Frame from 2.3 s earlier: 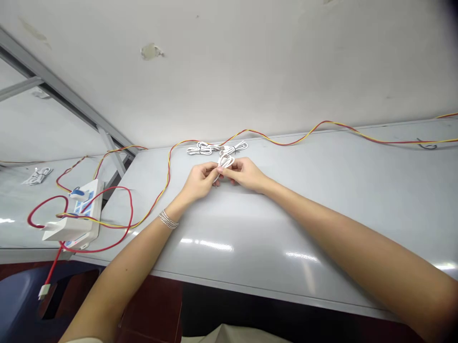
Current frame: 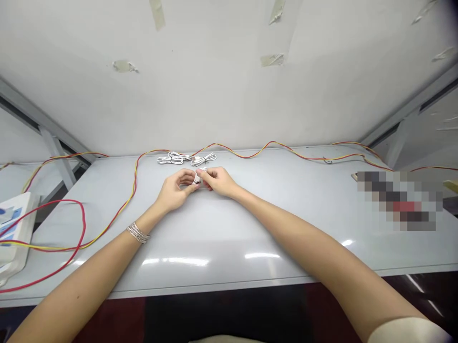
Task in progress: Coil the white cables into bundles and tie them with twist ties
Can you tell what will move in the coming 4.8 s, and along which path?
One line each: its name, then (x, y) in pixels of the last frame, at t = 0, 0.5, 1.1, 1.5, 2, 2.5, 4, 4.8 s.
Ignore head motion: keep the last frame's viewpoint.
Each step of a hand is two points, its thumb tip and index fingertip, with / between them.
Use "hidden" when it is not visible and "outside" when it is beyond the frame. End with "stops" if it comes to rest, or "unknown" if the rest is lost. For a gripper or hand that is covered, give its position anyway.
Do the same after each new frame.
coiled white cable: (198, 176) (196, 177) (184, 173) (188, 172) (190, 175) (181, 176) hidden (174, 172)
coiled white cable: (203, 159) (203, 159) (203, 159) (203, 159) (203, 159) (203, 159) (191, 174) (199, 183)
black twist tie: (204, 159) (204, 159) (204, 159) (204, 159) (204, 159) (204, 159) (192, 175) (198, 180)
left hand: (201, 186)/(197, 178) (198, 183)/(203, 178) (198, 181)/(191, 173) (194, 177)/(193, 171) (196, 180)/(192, 175) (187, 174)/(184, 168) (189, 179)/(189, 176) (198, 182)/(196, 182)
right hand: (195, 171)/(207, 185) (196, 169)/(207, 187) (191, 182)/(200, 181) (192, 183)/(197, 177) (191, 183)/(201, 187) (196, 178)/(195, 172) (198, 178)/(195, 177) (200, 182)/(200, 174)

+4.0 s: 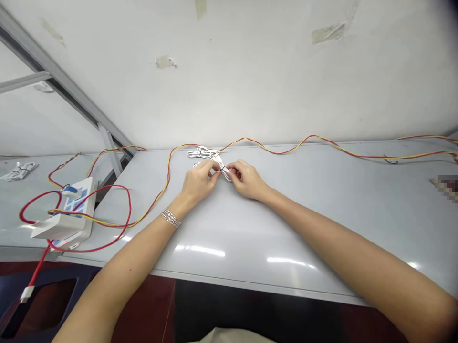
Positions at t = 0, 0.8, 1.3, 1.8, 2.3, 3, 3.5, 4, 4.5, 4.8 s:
coiled white cable: (223, 168) (231, 178) (229, 180) (231, 167) (230, 170) (241, 157) (238, 159) (234, 164) (229, 174) (229, 174)
black twist tie: (223, 169) (229, 175) (227, 178) (228, 166) (219, 166) (224, 169) (227, 173) (229, 177) stops
left hand: (219, 173)/(220, 170) (229, 176)/(226, 177) (228, 175)/(224, 177) (222, 166)/(215, 169) (210, 157)/(205, 162) (216, 171)/(212, 175) (223, 174)/(219, 176) (230, 174)/(228, 175) (233, 178)/(227, 183) (235, 178)/(226, 185)
right hand: (228, 173)/(225, 171) (231, 176)/(231, 169) (224, 175)/(227, 162) (228, 174)/(230, 175) (241, 174)/(232, 171) (233, 161)/(237, 170) (233, 165)/(237, 170) (231, 172)/(238, 175) (225, 185)/(223, 190) (223, 184)/(225, 188)

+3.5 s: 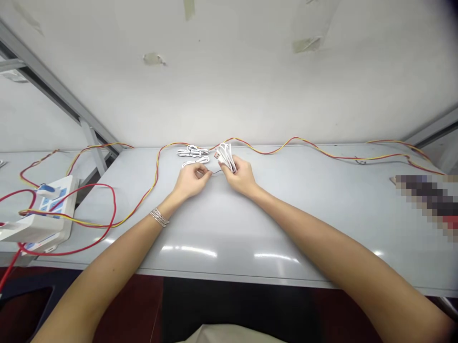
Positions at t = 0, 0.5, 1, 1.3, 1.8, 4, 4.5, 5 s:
coiled white cable: (226, 158) (222, 162) (216, 173) (217, 172) (203, 165) (215, 162) (215, 165) (214, 174)
left hand: (211, 172)/(208, 175) (218, 173)/(216, 174) (221, 176)/(215, 181) (222, 176)/(214, 183) (209, 165)/(202, 172) (209, 164)/(209, 176) (211, 165)/(206, 179) (212, 172)/(212, 178)
right hand: (221, 163)/(225, 169) (219, 170)/(226, 174) (213, 183)/(211, 188) (211, 182)/(214, 186) (222, 163)/(222, 161) (210, 175)/(209, 176) (210, 175)/(213, 175) (213, 178)/(213, 178)

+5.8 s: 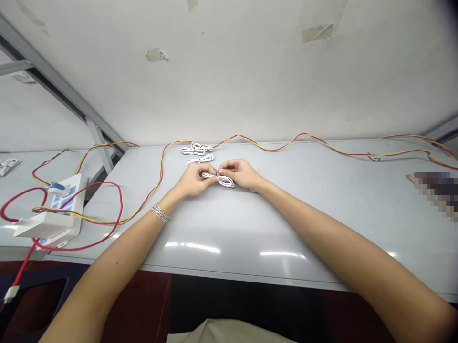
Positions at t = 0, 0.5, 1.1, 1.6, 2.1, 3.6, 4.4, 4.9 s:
coiled white cable: (218, 178) (217, 173) (215, 168) (215, 169) (217, 171) (210, 173) (212, 172) (217, 166)
left hand: (220, 178)/(218, 179) (219, 172)/(216, 172) (218, 167)/(213, 167) (220, 170)/(216, 166) (219, 172)/(212, 170) (212, 168)/(208, 166) stops
right hand: (217, 173)/(218, 174) (216, 170)/(218, 170) (216, 174)/(217, 163) (216, 175)/(216, 167) (217, 175)/(214, 171) (214, 175)/(210, 167) (217, 176)/(210, 155) (212, 171)/(214, 176)

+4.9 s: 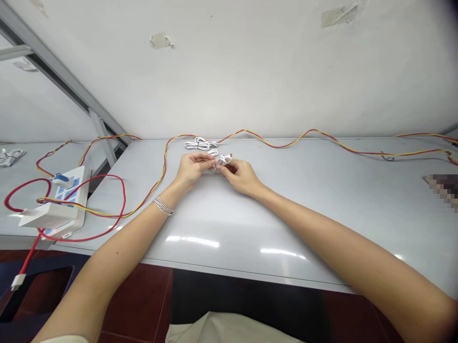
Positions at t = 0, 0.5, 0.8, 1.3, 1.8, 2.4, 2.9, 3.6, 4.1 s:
coiled white cable: hidden hidden hidden hidden hidden hidden hidden (195, 160) (214, 157)
coiled white cable: (222, 161) (224, 166) (223, 165) (224, 166) (223, 161) (219, 160) (222, 160) (217, 159) (230, 151)
black twist tie: (218, 163) (222, 164) (222, 162) (222, 164) (219, 161) (218, 161) (221, 161) (214, 159) (230, 151)
left hand: (219, 162)/(213, 160) (223, 164)/(219, 163) (222, 164)/(219, 160) (224, 167)/(217, 164) (223, 165)/(215, 158) (217, 162)/(213, 159) (211, 158)/(212, 158) (202, 163)/(201, 158) (216, 158)/(214, 153)
right hand: (217, 166)/(219, 172) (222, 156)/(231, 177) (223, 155)/(225, 177) (223, 156)/(233, 177) (225, 158)/(225, 170) (224, 160)/(222, 160) (230, 168)/(229, 162) (234, 165)/(231, 162) (224, 166)/(223, 162)

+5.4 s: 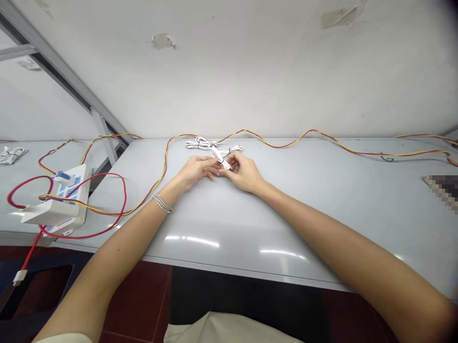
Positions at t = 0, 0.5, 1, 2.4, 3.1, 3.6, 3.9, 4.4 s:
coiled white cable: (220, 159) (222, 160) (218, 160) (223, 171) (222, 162) (222, 158) (223, 157) (225, 160)
left hand: (220, 160)/(221, 166) (223, 167)/(217, 165) (215, 160)/(212, 160) (221, 167)/(224, 166) (226, 168)/(222, 166) (223, 164)/(217, 163) (221, 161)/(219, 162) (224, 164)/(220, 162)
right hand: (222, 170)/(227, 166) (222, 169)/(226, 162) (219, 178)/(219, 158) (227, 154)/(232, 168) (229, 151)/(227, 173) (218, 168)/(223, 180) (220, 164)/(223, 183) (220, 164)/(223, 183)

